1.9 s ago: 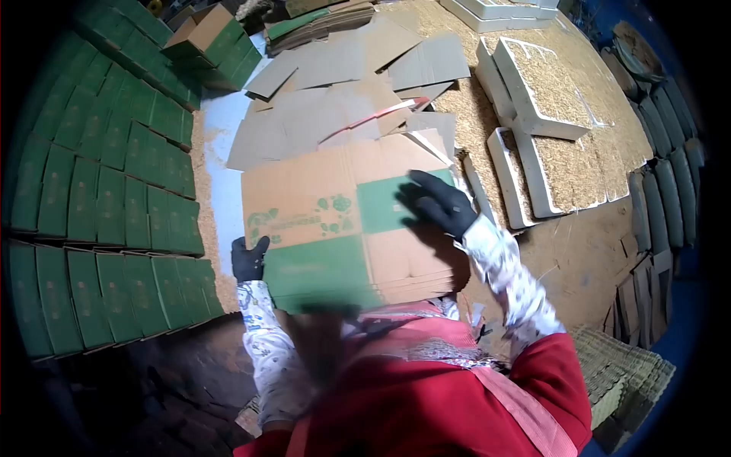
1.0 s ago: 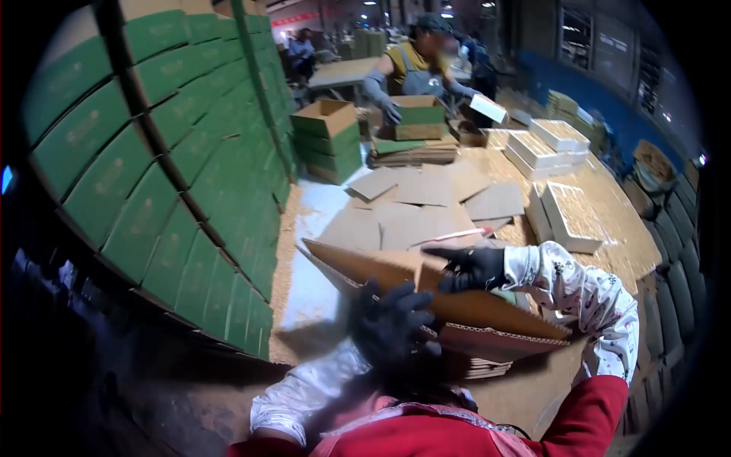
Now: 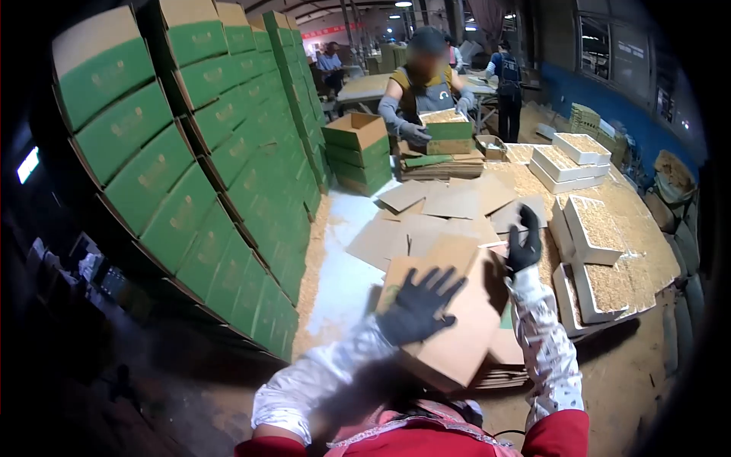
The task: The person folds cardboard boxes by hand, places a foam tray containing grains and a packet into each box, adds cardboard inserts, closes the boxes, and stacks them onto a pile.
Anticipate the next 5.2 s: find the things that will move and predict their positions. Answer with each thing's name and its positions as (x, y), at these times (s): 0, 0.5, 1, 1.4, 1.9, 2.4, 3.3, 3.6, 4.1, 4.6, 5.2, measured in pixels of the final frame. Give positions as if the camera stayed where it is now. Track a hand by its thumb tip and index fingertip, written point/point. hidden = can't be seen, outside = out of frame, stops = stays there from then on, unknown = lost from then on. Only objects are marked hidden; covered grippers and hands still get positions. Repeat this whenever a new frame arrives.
green and brown cardboard box: (443, 311) (463, 291) (468, 299) (469, 296) (483, 305) (486, 292) (483, 298) stops
white foam tray of grains: (593, 228) (593, 228) (598, 225) (594, 219) (491, 226) (484, 290) (478, 304) (478, 304) (478, 304) (478, 304) hidden
flat cardboard insert: hidden hidden hidden hidden hidden hidden (402, 252) (387, 244) (407, 242) (401, 179) (456, 310)
small colorful packet: hidden hidden hidden hidden hidden hidden hidden hidden (505, 350) (533, 343) (482, 316)
left hand: (448, 322)/(461, 277) (460, 363)/(469, 362) (418, 267)/(426, 251) (417, 267)/(423, 249) (413, 218)/(439, 220) (434, 265)/(433, 240) (431, 250)/(424, 236) (408, 253)/(397, 249) (428, 251)/(419, 249) (459, 198)/(458, 193) (464, 311)/(482, 300)
right hand: (512, 226)/(524, 209) (491, 316)/(474, 303) (596, 246)/(592, 251) (598, 229)/(594, 239) (544, 269)/(544, 235) (531, 310)/(532, 281) (553, 308)/(553, 303) (531, 330)/(534, 320) (529, 333)/(532, 329) (556, 310)/(560, 310) (540, 291)/(526, 279)

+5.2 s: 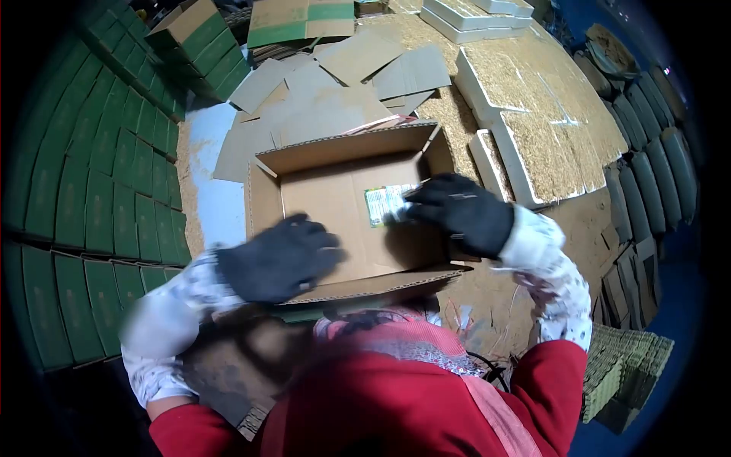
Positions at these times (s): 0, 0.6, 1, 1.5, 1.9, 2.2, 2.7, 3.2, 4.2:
green and brown cardboard box: (356, 215) (346, 219) (291, 99) (206, 125) (203, 168) stops
green and brown cardboard box: (446, 192) (446, 192) (446, 192) (446, 192) (446, 192) (335, 230) (348, 201) (358, 205) (318, 211)
flat cardboard insert: (343, 223) (195, 161) (195, 161) (195, 161) (195, 161) (195, 161) hidden hidden hidden
small colorful packet: (388, 205) (214, 160) stops
left hand: (316, 283)/(341, 258) (291, 269)/(278, 233) (203, 159)/(190, 167) (265, 165)/(268, 166) (234, 239)/(230, 229) (259, 255)/(239, 242) (214, 210)/(172, 212) (283, 383)/(261, 329) (289, 232)/(292, 191)
right hand: (442, 221)/(412, 209) (424, 210)/(415, 192) (339, 91)/(329, 103) (232, 122)/(235, 109) (224, 145)/(230, 137) (325, 111)/(322, 94) (472, 182)/(451, 178) (365, 146)/(312, 69) (384, 111)/(385, 78)

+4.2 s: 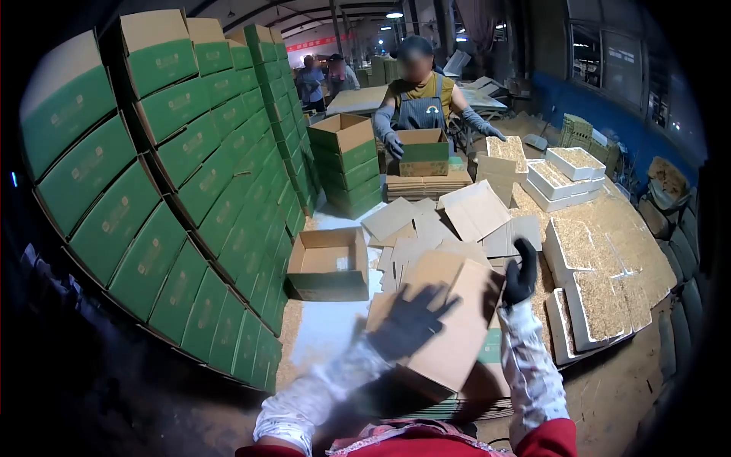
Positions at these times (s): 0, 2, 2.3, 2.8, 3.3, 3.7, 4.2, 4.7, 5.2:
green and brown cardboard box: (440, 326) (474, 325) (456, 368) (472, 336) stops
white foam tray of grains: (596, 306) (541, 251) (488, 295) (477, 334) (464, 346) (464, 346) (464, 346) (464, 346) hidden
flat cardboard insert: hidden hidden hidden hidden (431, 255) (429, 263) (413, 280) (384, 205) (436, 338)
small colorful packet: hidden hidden hidden hidden hidden hidden (523, 340) (524, 344) (476, 332)
left hand: (439, 325)/(453, 299) (430, 288)/(432, 278) (413, 275)/(423, 267) (416, 319)/(425, 284) (426, 266)/(422, 249) (418, 281)/(414, 260) (399, 269)/(394, 259) (412, 235)/(414, 216) (437, 347)/(443, 326)
right hand: (514, 262)/(519, 243) (572, 317)/(590, 287) (545, 334)/(545, 304) (521, 358)/(519, 346) (537, 323)/(533, 312) (545, 349)/(549, 343) (519, 362)/(520, 355) (534, 342)/(537, 345) (511, 344)/(503, 334)

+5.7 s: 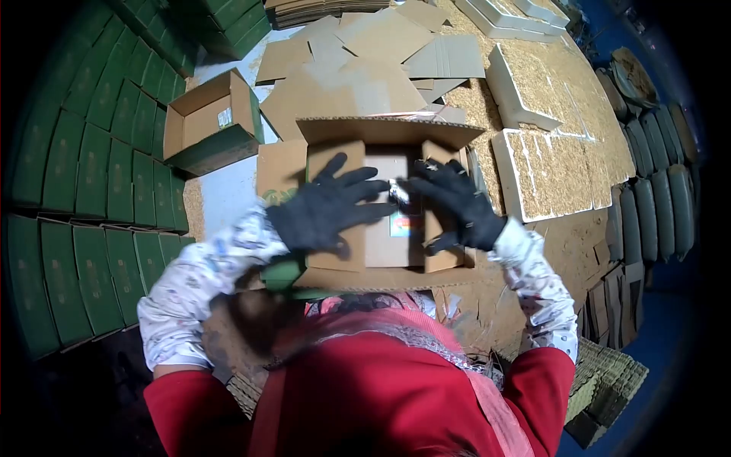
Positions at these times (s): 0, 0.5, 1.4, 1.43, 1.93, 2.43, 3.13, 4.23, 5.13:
green and brown cardboard box: (388, 203) (345, 157) (194, 114) (192, 108) stops
green and brown cardboard box: (280, 183) (280, 183) (280, 183) (280, 183) (328, 210) (234, 387) (240, 331) (338, 218) (368, 181)
left hand: (343, 253)/(374, 198) (250, 195)/(263, 169) (198, 169)/(181, 168) (202, 171)/(183, 169) (269, 202)/(253, 185) (336, 280)/(331, 228) (309, 264)/(293, 199) (258, 270)/(268, 251) (263, 172)/(265, 138)
right hand: (436, 246)/(428, 177) (422, 167)/(407, 169) (249, 102)/(253, 101) (259, 104)/(261, 104) (452, 178)/(469, 168) (362, 291)/(325, 253) (379, 222)/(363, 202) (394, 294)/(371, 270) (533, 216)/(543, 210)

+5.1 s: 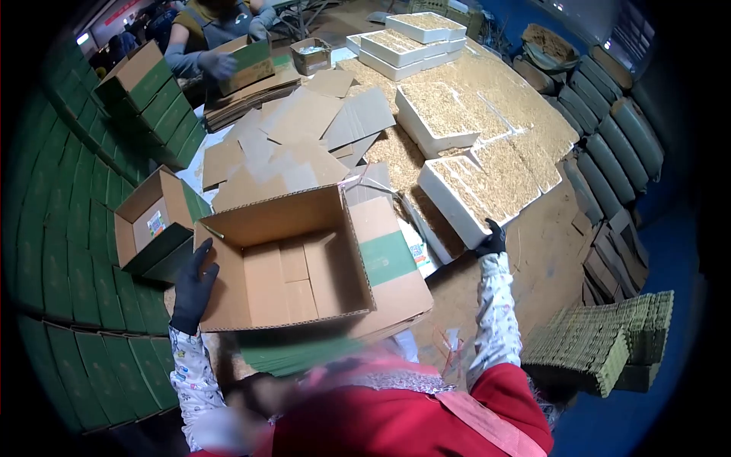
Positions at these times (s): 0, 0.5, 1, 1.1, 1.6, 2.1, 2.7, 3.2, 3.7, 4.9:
green and brown cardboard box: (286, 260) (304, 299) (300, 260) (304, 263) (326, 265) (326, 265) (326, 265) (326, 265) (281, 261) (135, 208)
green and brown cardboard box: (386, 260) (386, 260) (386, 260) (386, 260) (386, 260) (386, 260) (386, 260) (386, 260) (386, 260) (289, 286)
white foam tray of grains: (471, 194) (296, 178) (317, 262) (323, 265) (324, 274) (324, 274) hidden hidden hidden hidden
flat cardboard insert: hidden hidden hidden hidden (246, 198) (244, 195) (306, 261) (128, 210) stops
small colorful packet: hidden hidden hidden hidden hidden (396, 251) (409, 207) (343, 257) stops
left hand: (215, 271)/(209, 244) (204, 245)/(220, 220) (234, 273)/(222, 237) (235, 282)/(222, 243) (237, 214)/(235, 220) (230, 201)/(226, 206) (328, 310)/(326, 308) (256, 331)/(269, 286) (245, 312)/(236, 282) (221, 300)/(206, 289)
right hand: (479, 230)/(488, 220) (382, 245)/(373, 210) (378, 280)/(366, 237) (384, 276)/(377, 239) (400, 207)/(406, 202) (409, 251)/(417, 244) (423, 210)/(425, 206) (414, 262)/(377, 236) (358, 268)/(348, 243) (347, 209)/(354, 189)

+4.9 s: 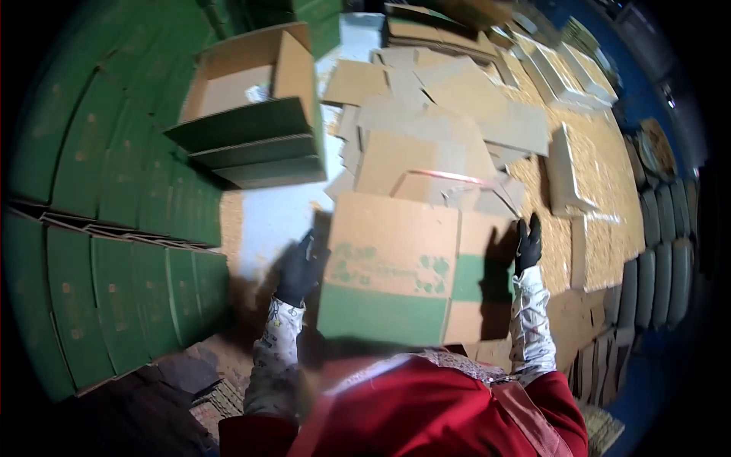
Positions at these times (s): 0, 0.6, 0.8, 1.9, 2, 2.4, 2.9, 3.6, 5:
green and brown cardboard box: (417, 272) (476, 327) (480, 330) (426, 308) (401, 281) (445, 287) (466, 287) (490, 296) (436, 286)
white foam tray of grains: (551, 251) (551, 251) (551, 251) (551, 251) (551, 251) (551, 251) (537, 254) (589, 220) (441, 282)
left hand: (321, 248)/(303, 226) (462, 355)/(462, 339) (492, 407)/(486, 386) (402, 316)/(406, 272) (344, 312)/(335, 256) (408, 361)/(428, 334) (386, 286)/(409, 257) (434, 273)/(430, 236) (409, 196)/(406, 192)
right hand: (498, 222)/(513, 206) (536, 398)/(508, 361) (507, 344)/(501, 284) (528, 280)/(544, 262) (470, 318)/(474, 295) (483, 379)/(476, 370) (519, 294)/(530, 287) (592, 319)/(606, 307) (552, 271)/(556, 267)

